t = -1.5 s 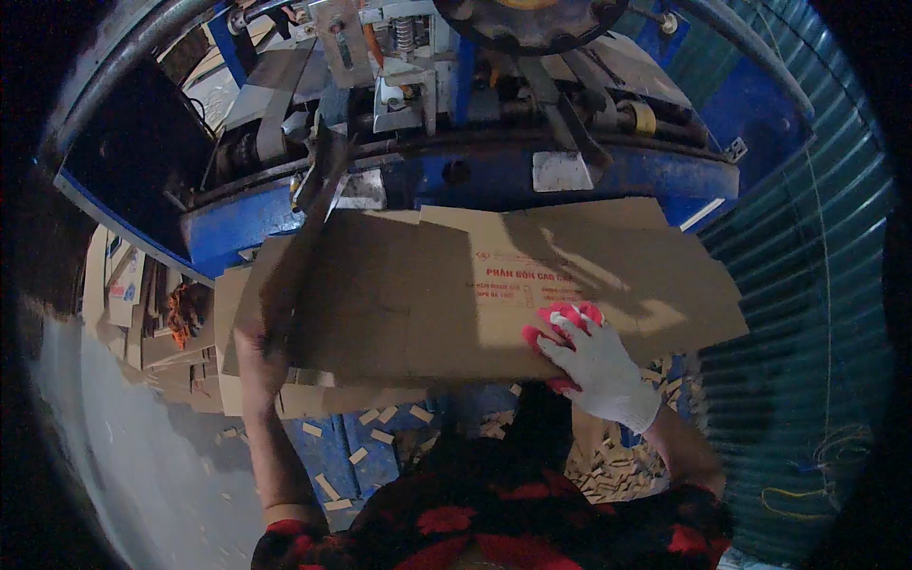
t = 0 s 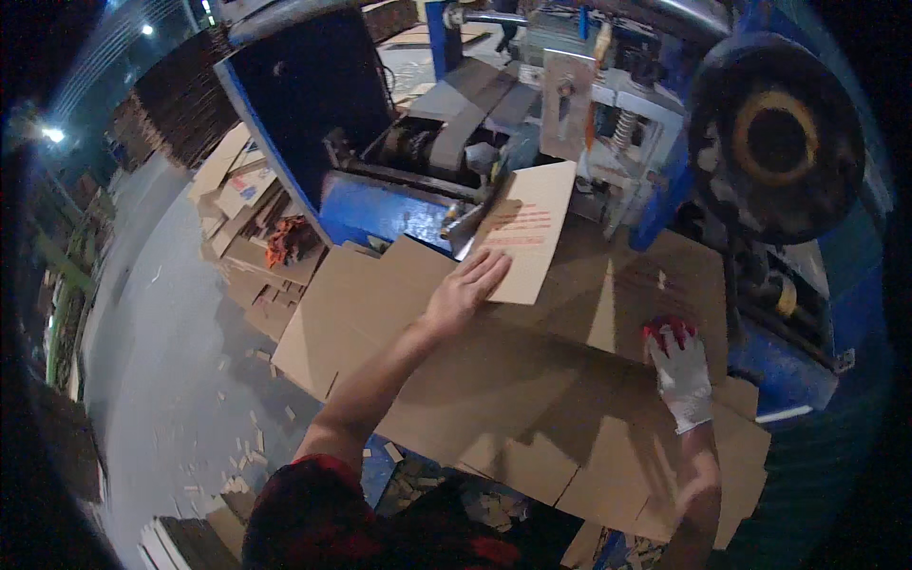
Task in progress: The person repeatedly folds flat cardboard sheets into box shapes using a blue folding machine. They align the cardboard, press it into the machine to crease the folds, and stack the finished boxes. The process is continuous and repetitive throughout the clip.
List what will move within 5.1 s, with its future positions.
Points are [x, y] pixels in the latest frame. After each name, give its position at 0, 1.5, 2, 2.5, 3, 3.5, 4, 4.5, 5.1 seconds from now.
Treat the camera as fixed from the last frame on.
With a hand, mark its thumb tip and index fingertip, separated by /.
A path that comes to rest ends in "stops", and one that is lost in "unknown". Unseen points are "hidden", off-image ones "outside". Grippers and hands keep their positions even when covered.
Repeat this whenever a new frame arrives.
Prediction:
brown cardboard box blank with red print: [506, 399] [557, 437] [523, 419] [591, 322] [685, 227] hidden hidden hidden hidden
brown cardboard box blank with red print: hidden hidden [533, 405] [533, 405] [533, 405] [567, 404] [576, 397] [575, 369] [594, 394]
left hand: [484, 295]/[501, 257] [357, 365]/[334, 332] [398, 418]/[398, 386] [457, 314]/[469, 286] [514, 248]/[534, 224] [330, 336]/[312, 310] [333, 322]/[308, 299] [365, 315]/[353, 286] [376, 305]/[378, 273]
right hand: [663, 361]/[651, 333] [683, 557]/[699, 551] [601, 519]/[604, 503] [649, 406]/[643, 382] [685, 308]/[688, 276] [730, 479]/[733, 478] [736, 482]/[735, 486] [718, 529]/[732, 543] [682, 483]/[703, 505]

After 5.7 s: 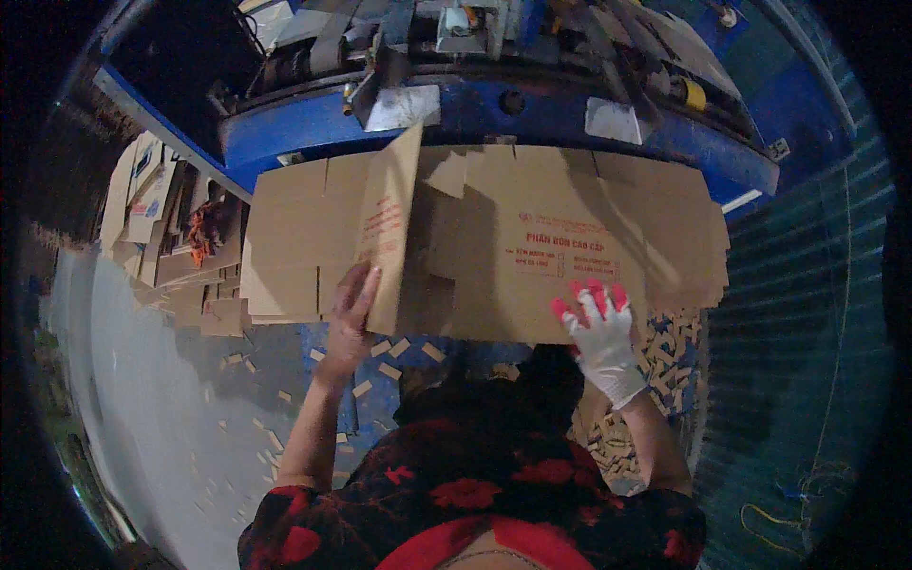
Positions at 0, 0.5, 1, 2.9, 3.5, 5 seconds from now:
brown cardboard box blank with red print: [477, 249] [504, 150] [499, 85] hidden hidden hidden
left hand: [370, 312]/[373, 270] [392, 197]/[390, 148] [407, 100]/[415, 75] unknown
right hand: [583, 334]/[570, 305] [608, 212]/[589, 189] [591, 124]/[571, 95] [604, 234]/[624, 211] [608, 218]/[624, 201] unknown

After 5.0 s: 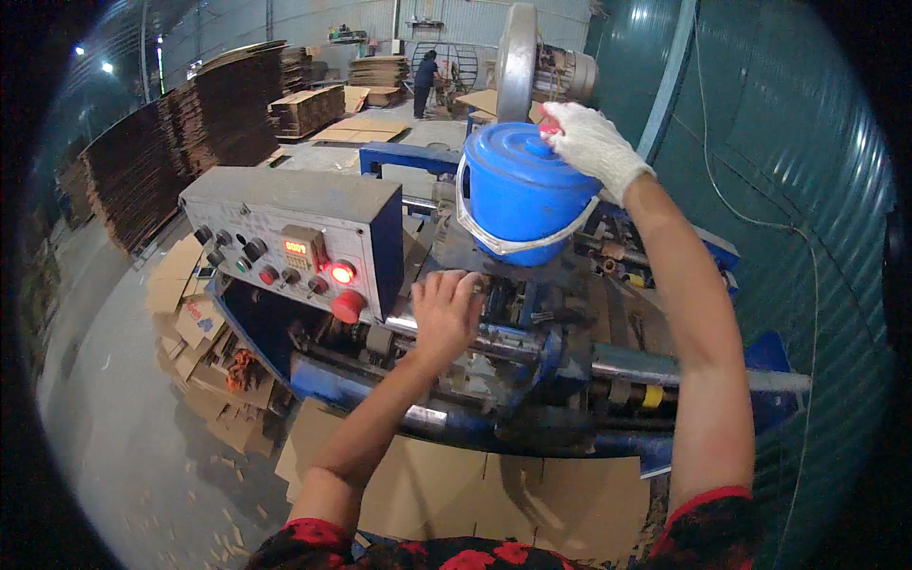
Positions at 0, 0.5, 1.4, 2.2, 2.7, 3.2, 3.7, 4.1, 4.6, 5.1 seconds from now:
left hand: [479, 297]/[477, 269] [522, 236]/[473, 187] [521, 247]/[468, 195] [357, 471]/[342, 456] [399, 499]/[363, 519] [367, 512]/[325, 516] [305, 477]/[278, 464] [308, 466]/[277, 454] [305, 463]/[273, 448] [294, 491]/[278, 476]
right hand: [543, 131]/[548, 115] [525, 148]/[548, 145] [529, 151]/[550, 148] [660, 342]/[634, 284] [515, 526]/[495, 500] [505, 531]/[488, 507] [499, 523]/[507, 496] [508, 506]/[521, 484] [562, 532]/[599, 525] [583, 545]/[609, 546]

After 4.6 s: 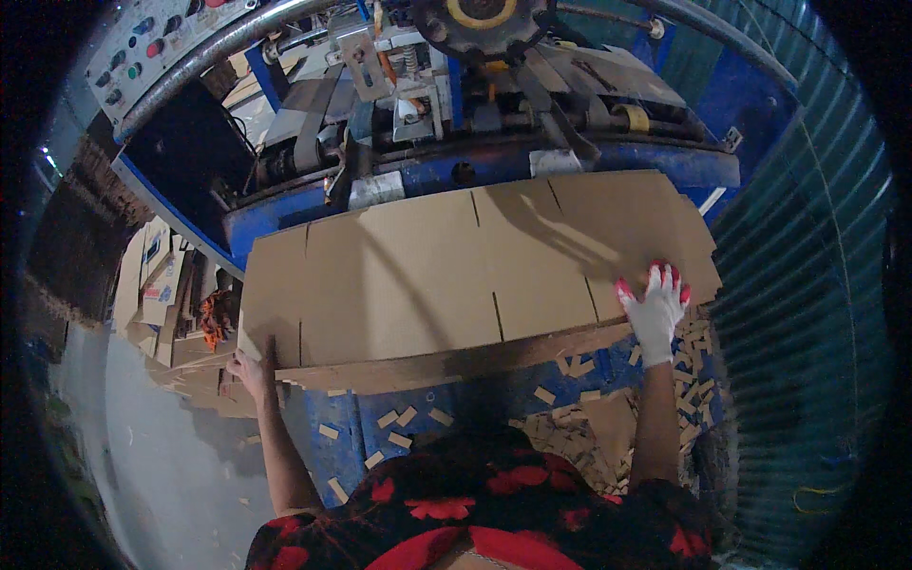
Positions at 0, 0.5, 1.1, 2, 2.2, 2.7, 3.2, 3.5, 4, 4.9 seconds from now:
brown cardboard box blank with red print: [463, 271] [485, 278] [461, 270] [452, 132] [493, 92] hidden hidden hidden hidden hidden
brown cardboard box blank with red print: hidden hidden [471, 276] [471, 276] [471, 276] [498, 321] [462, 288] [461, 218] [481, 122] hidden
brown cardboard box blank with red print: hidden hidden hidden hidden hidden hidden [470, 295] [470, 295] [470, 295] [495, 302]
left hand: [270, 340]/[235, 344] [247, 363]/[227, 353] [344, 329]/[346, 289] [384, 172]/[378, 143] [340, 262]/[333, 237] [277, 370]/[241, 364] [341, 370]/[320, 332] [368, 274]/[369, 241] [371, 175]/[367, 146] [258, 374]/[222, 354]
right hand: [620, 289]/[660, 264] [654, 309]/[685, 304] [569, 321]/[547, 309] [543, 155]/[532, 137] [580, 201]/[584, 173] [677, 342]/[714, 335] [589, 363]/[570, 339] [564, 259]/[540, 244] [529, 150]/[516, 129] [691, 343]/[709, 332]

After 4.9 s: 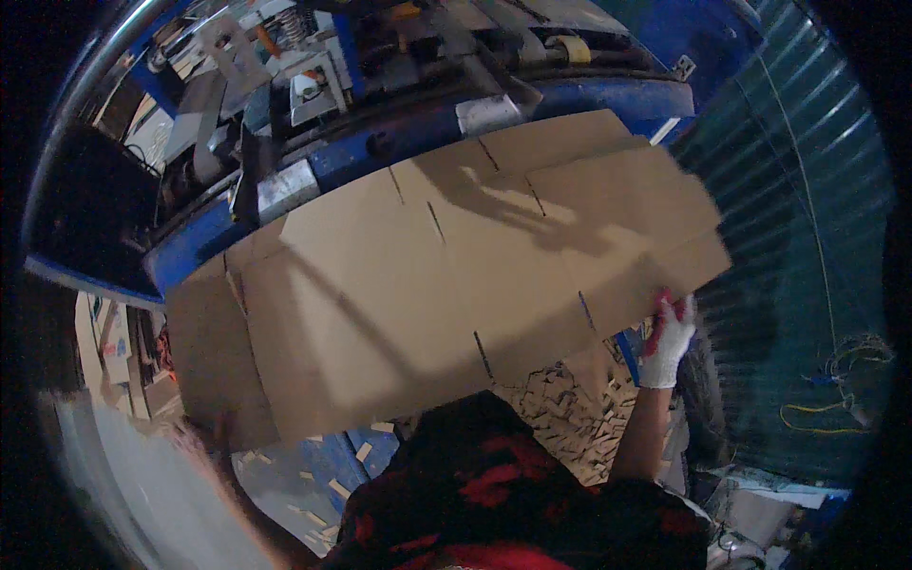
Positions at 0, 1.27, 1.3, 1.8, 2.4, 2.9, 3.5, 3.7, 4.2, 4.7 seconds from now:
brown cardboard box blank with red print: [442, 292] [390, 79] [395, 68] hidden hidden hidden hidden hidden hidden hidden
brown cardboard box blank with red print: hidden [409, 267] [409, 267] [426, 274] [440, 282] [385, 295] [409, 265] [397, 238] [385, 164] [412, 42]
left hand: [225, 421]/[186, 412] [285, 180]/[280, 144] [288, 194]/[284, 158] [241, 405]/[208, 402] [206, 410]/[175, 398] [265, 400]/[246, 370] [287, 368]/[276, 323] [283, 342]/[269, 300] [292, 249]/[286, 206] [297, 207]/[294, 178]
right hand: [666, 297]/[683, 282] [454, 105]/[440, 86] [459, 107]/[449, 86] [607, 288]/[625, 253] [665, 272]/[699, 260] [524, 341]/[488, 327] [531, 299]/[495, 284] [552, 277]/[508, 258] [506, 182]/[468, 169] [483, 105]/[472, 77]

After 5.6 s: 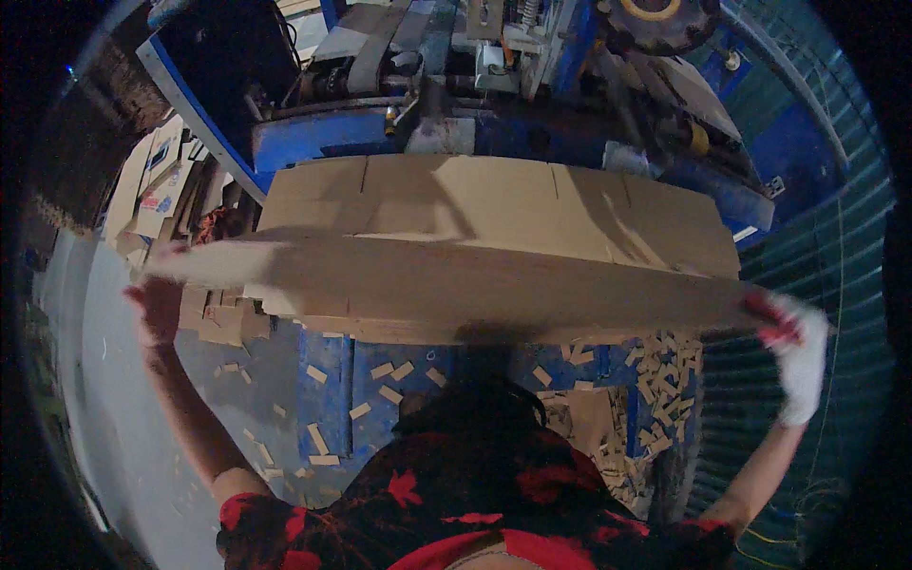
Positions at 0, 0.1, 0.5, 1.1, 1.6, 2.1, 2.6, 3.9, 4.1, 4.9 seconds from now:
brown cardboard box blank with red print: [463, 285] [463, 211] [522, 257] [555, 268] [508, 269] [534, 170] [534, 107] hidden hidden hidden
brown cardboard box blank with red print: [492, 207] [492, 207] [492, 207] [492, 207] [492, 207] [492, 207] [492, 207] [492, 207] [524, 266] [513, 264]
left hand: [155, 291]/[179, 234] [145, 246]/[159, 200] [269, 189]/[260, 175] [259, 304]/[240, 294] [372, 306]/[377, 268] [430, 186]/[443, 152] [455, 125]/[458, 92] [307, 270]/[291, 254] [288, 307]/[258, 292] [357, 296]/[340, 266]
right hand: [758, 344]/[759, 306] [796, 279]/[796, 249] [662, 204]/[672, 172] [702, 333]/[723, 324] [597, 357]/[583, 326] [618, 231]/[601, 211] [617, 157]/[608, 133] [647, 269]/[667, 236] [649, 316]/[683, 288] [597, 365]/[591, 330]

